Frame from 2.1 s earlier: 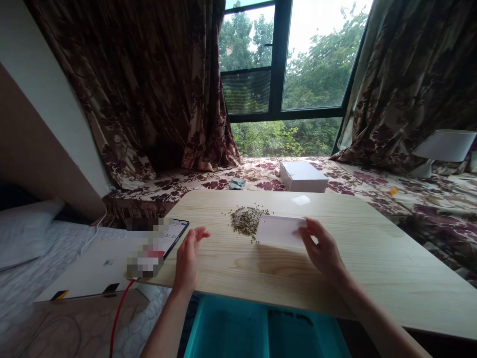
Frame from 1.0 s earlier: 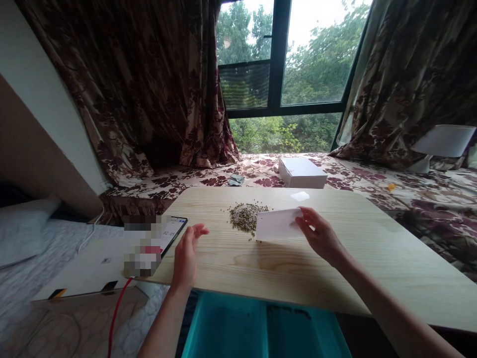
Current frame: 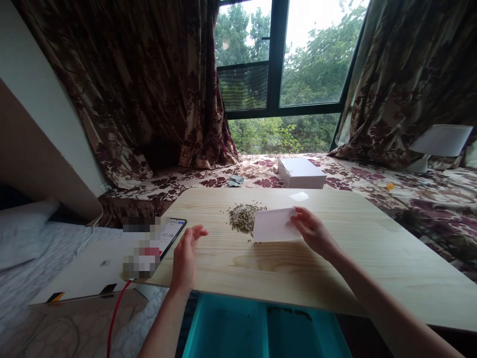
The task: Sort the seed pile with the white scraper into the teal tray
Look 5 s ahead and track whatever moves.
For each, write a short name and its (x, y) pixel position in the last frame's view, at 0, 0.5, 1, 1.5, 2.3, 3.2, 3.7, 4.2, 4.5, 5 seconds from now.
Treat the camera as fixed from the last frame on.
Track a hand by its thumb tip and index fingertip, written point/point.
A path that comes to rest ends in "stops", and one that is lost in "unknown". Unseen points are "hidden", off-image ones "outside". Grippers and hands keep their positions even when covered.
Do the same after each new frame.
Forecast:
white plastic scraper: (277, 226) (275, 228) (275, 227) (275, 231) (300, 233) (273, 226) (286, 230) (276, 230) (265, 226) (259, 227)
right hand: (289, 215)/(289, 212) (290, 217)/(287, 214) (289, 217)/(286, 213) (288, 218)/(284, 214) (318, 226)/(315, 221) (290, 219)/(290, 216) (303, 225)/(302, 220) (290, 223)/(289, 219) (279, 217)/(277, 214) (269, 216)/(266, 214)

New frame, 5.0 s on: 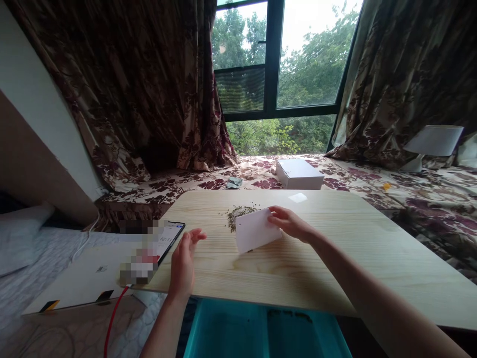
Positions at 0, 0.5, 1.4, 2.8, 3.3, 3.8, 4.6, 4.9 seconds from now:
white plastic scraper: (258, 230) (272, 255) (278, 227) (299, 242) (290, 220) (285, 225) stops
right hand: (268, 218)/(265, 216) (277, 235)/(274, 232) (292, 219)/(294, 218) (314, 227)/(308, 223) (306, 219)/(308, 213) (303, 224)/(301, 217) stops

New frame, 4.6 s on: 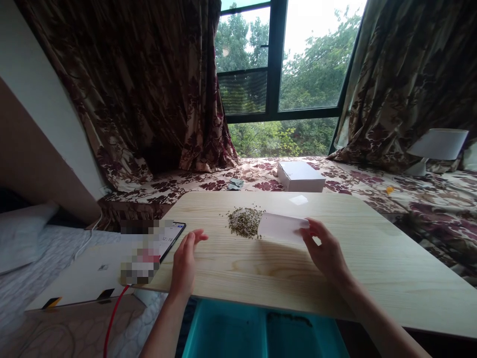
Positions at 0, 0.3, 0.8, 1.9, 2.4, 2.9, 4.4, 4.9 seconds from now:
right hand: (303, 228)/(302, 221) (305, 227)/(305, 220) (305, 227)/(304, 220) (303, 227)/(302, 220) (301, 226)/(300, 220) (303, 227)/(301, 221) (290, 220)/(288, 215) (296, 222)/(294, 218)

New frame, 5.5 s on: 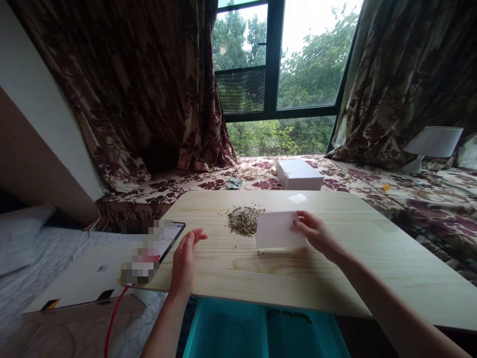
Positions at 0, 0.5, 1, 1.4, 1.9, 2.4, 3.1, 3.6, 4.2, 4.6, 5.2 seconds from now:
white plastic scraper: (279, 230) (271, 230) (262, 239) (276, 283) (258, 230) (247, 236) (291, 233) (288, 222) (283, 225) (287, 226) (287, 227)
right hand: (292, 220)/(290, 218) (283, 219)/(281, 217) (270, 224)/(268, 223) (282, 253)/(278, 250) (273, 222)/(272, 220) (259, 225)/(256, 224) (307, 226)/(305, 220) (301, 219)/(303, 213) (298, 222)/(298, 215) (302, 222)/(304, 215) (302, 224)/(303, 216)

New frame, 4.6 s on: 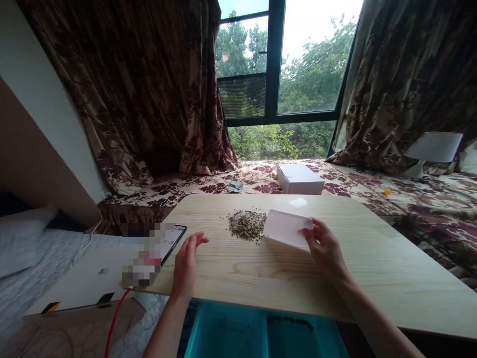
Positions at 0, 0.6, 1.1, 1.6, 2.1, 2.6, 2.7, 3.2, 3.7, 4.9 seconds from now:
white plastic scraper: (288, 230) (287, 231) (287, 233) (281, 233) (282, 234) (285, 236) (284, 236) (273, 229) (264, 231) (295, 222)
right hand: (302, 227)/(304, 219) (302, 228)/(304, 220) (301, 228)/(304, 222) (296, 229)/(297, 221) (299, 229)/(299, 222) (302, 230)/(301, 223) (301, 229)/(300, 223) (290, 224)/(290, 218) (278, 222)/(276, 219) (310, 219)/(311, 215)

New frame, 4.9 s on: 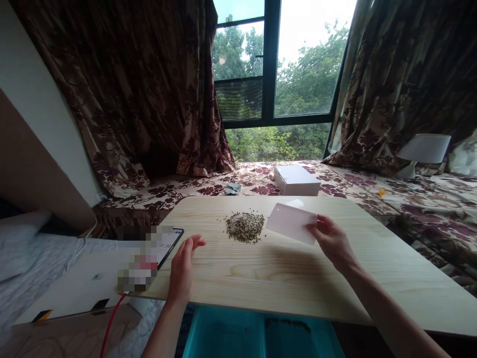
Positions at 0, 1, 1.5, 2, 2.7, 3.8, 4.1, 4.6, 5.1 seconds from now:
white plastic scraper: (291, 224) (285, 230) (283, 232) (283, 232) (284, 233) (283, 233) (282, 234) (289, 236) (288, 234)
right hand: (306, 221)/(307, 217) (299, 226)/(299, 221) (296, 227)/(296, 223) (296, 228)/(296, 223) (299, 228)/(299, 223) (297, 229)/(297, 222) (296, 229)/(295, 223) (303, 231)/(303, 223) (302, 230)/(302, 222)

